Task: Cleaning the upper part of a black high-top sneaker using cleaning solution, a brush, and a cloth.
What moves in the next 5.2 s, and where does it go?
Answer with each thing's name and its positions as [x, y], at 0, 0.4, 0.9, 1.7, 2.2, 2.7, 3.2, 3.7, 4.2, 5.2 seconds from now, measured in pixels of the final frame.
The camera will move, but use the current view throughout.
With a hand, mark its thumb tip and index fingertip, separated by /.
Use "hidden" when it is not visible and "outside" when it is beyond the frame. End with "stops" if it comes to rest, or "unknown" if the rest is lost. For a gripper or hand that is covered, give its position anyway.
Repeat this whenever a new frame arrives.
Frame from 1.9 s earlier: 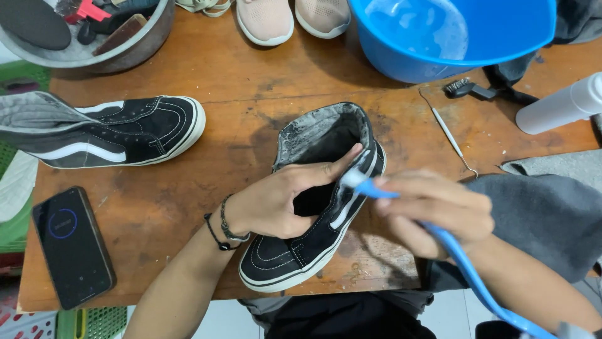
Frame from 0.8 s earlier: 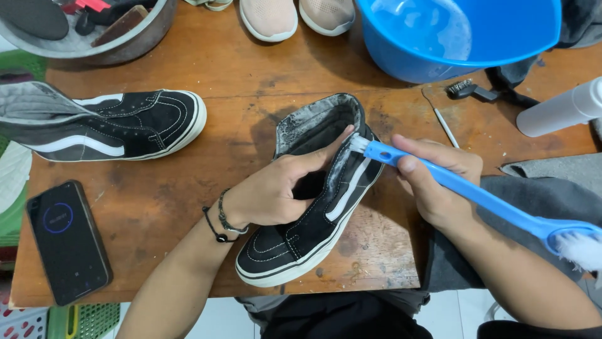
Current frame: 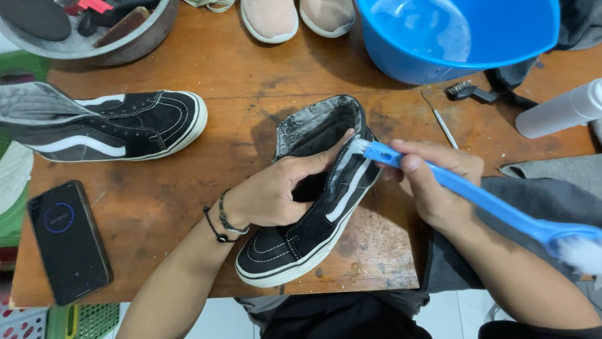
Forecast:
blue double-ended brush: [480, 198] [483, 191] [479, 200] [476, 218] [472, 230] [472, 226] [469, 227] [469, 227] [465, 231] [480, 209]
left hand: [336, 206]/[353, 132] [336, 205]/[353, 131] [336, 206]/[353, 131] [336, 205]/[356, 136] [338, 209]/[361, 144] [329, 205]/[355, 136] stops
right hand: [398, 167]/[383, 155] [402, 163]/[386, 149] [406, 163]/[392, 149] [401, 174]/[385, 162] [399, 183]/[384, 169] [390, 189]/[372, 175] [382, 190]/[368, 180] [380, 194]/[365, 184] [383, 187]/[368, 175] [403, 175]/[389, 163]

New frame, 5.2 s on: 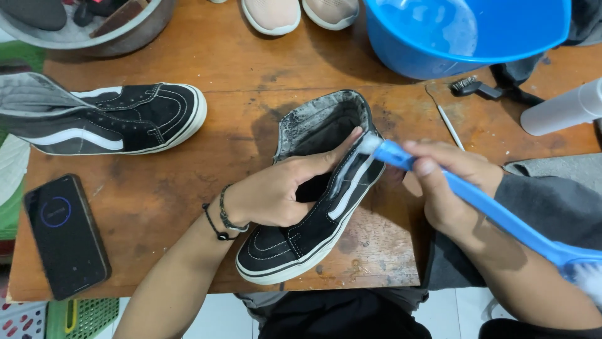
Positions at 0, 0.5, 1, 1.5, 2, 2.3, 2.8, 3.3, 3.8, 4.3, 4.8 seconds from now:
blue double-ended brush: [489, 209] [486, 207] [482, 218] [484, 222] [492, 212] [492, 219] [489, 227] [471, 245] [475, 239] [468, 253] [467, 242]
right hand: [409, 173]/[395, 161] [402, 172]/[386, 159] [398, 175]/[378, 164] [409, 171]/[394, 155] [420, 166]/[404, 152] [418, 168]/[402, 152] [406, 187]/[390, 172] [388, 196]/[371, 185] [398, 184]/[385, 169] [375, 212]/[358, 208] [376, 201]/[363, 196]

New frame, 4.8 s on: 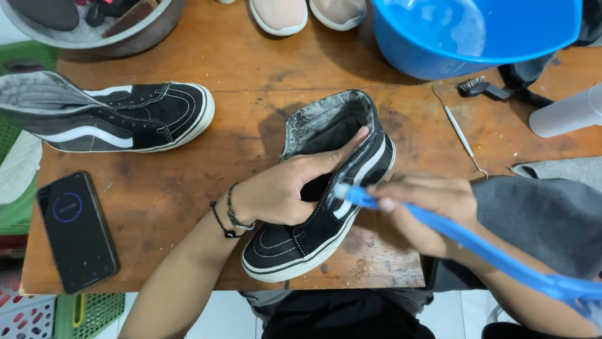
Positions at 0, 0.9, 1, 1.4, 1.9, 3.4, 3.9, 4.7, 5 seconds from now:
blue double-ended brush: [472, 243] [465, 258] [438, 273] [453, 264] [448, 265] [460, 251] [465, 247] [460, 229] [473, 232]
left hand: [346, 206]/[366, 130] [344, 208]/[368, 132] [342, 208]/[367, 131] [346, 207]/[366, 128] [344, 204]/[364, 128] [344, 207]/[366, 128] [344, 209]/[371, 137] [344, 214]/[368, 132] [338, 206]/[365, 148]
right hand: [381, 201]/[368, 195] [378, 213]/[368, 207] [370, 222]/[364, 213] [361, 234]/[351, 218] [371, 222]/[361, 209] [388, 198]/[377, 184] [394, 201]/[381, 192] [375, 211]/[368, 182] [386, 198]/[379, 189]

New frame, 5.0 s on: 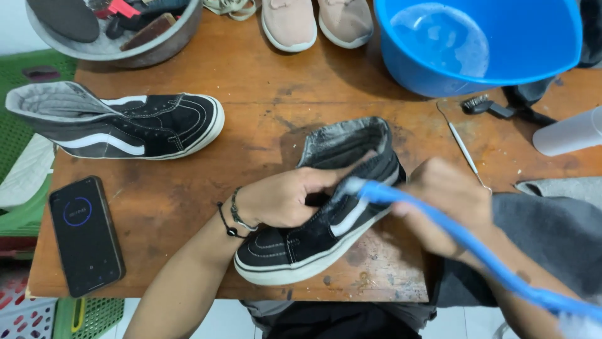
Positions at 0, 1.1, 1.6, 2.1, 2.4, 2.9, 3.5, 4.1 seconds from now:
blue double-ended brush: [476, 248] [462, 257] [466, 253] [477, 250] [472, 257] [475, 248] [493, 230] [484, 249]
left hand: [342, 218]/[370, 161] [345, 203]/[370, 149] [348, 210]/[369, 145] [345, 208]/[370, 151] [347, 210]/[370, 148] stops
right hand: [390, 211]/[383, 202] [398, 203]/[402, 215] [406, 187]/[404, 202] [408, 183]/[405, 201] [405, 188]/[406, 203] [407, 188]/[405, 201] [414, 187]/[406, 199] [417, 186]/[416, 201]

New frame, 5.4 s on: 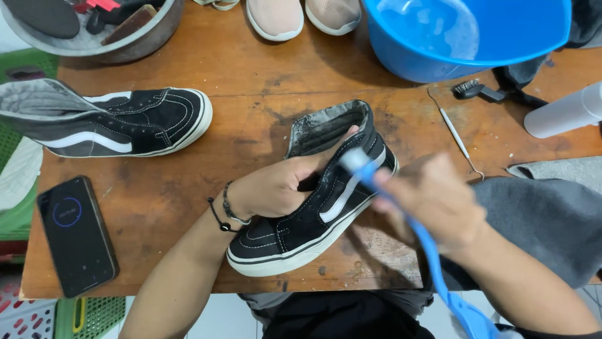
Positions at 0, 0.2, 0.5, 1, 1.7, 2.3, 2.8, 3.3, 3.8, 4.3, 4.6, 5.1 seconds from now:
blue double-ended brush: [430, 250] [414, 258] [424, 260] [454, 191] [392, 182] stops
light gray cloth: [569, 171] [569, 171] [569, 171] [569, 171] [569, 171] [569, 171] [469, 178] [360, 185] [362, 165] [365, 166] [383, 147] [379, 141]
left hand: [337, 202]/[357, 130] [336, 200]/[354, 128] [336, 196]/[355, 130] [337, 198]/[355, 130] [335, 196]/[353, 131] [338, 197]/[358, 129] [336, 196]/[355, 125] [313, 208]/[333, 167] [330, 222]/[350, 137] [313, 225]/[352, 154] [334, 209]/[365, 147] [340, 207]/[355, 128]
right hand: [363, 205]/[364, 180] [365, 210]/[352, 182] [370, 212]/[358, 183] [419, 122]/[422, 100] [476, 127]/[468, 103] unknown

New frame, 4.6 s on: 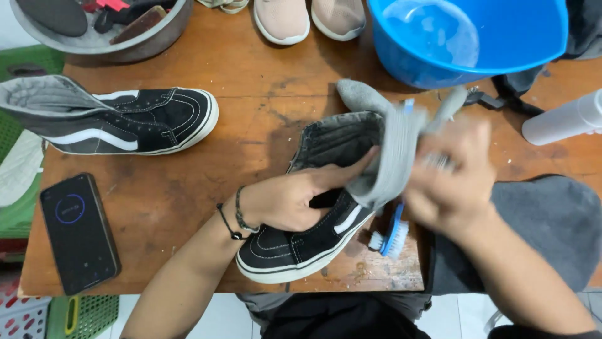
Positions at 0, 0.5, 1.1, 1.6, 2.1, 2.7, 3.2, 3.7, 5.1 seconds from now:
black high-top sneaker: [325, 202] [325, 198] [322, 196] [317, 196] [326, 193] [322, 194] [320, 195] [325, 200] [324, 190]
light gray cloth: [397, 146] [392, 140] [376, 169] [378, 160] [446, 109] [378, 161] [478, 84] hidden [277, 99]
left hand: [341, 208]/[374, 148] [348, 206]/[365, 128] [343, 213]/[367, 139] [342, 203]/[361, 130] [342, 207]/[360, 130] [322, 213]/[349, 155] [340, 209]/[353, 127] [343, 212]/[362, 134] [337, 206]/[352, 177]
right hand: [410, 162]/[407, 152] [380, 157]/[387, 154] [329, 228]/[322, 228] [392, 178]/[423, 159] [488, 101]/[479, 99] [361, 210]/[334, 199] [538, 89]/[543, 38] unknown

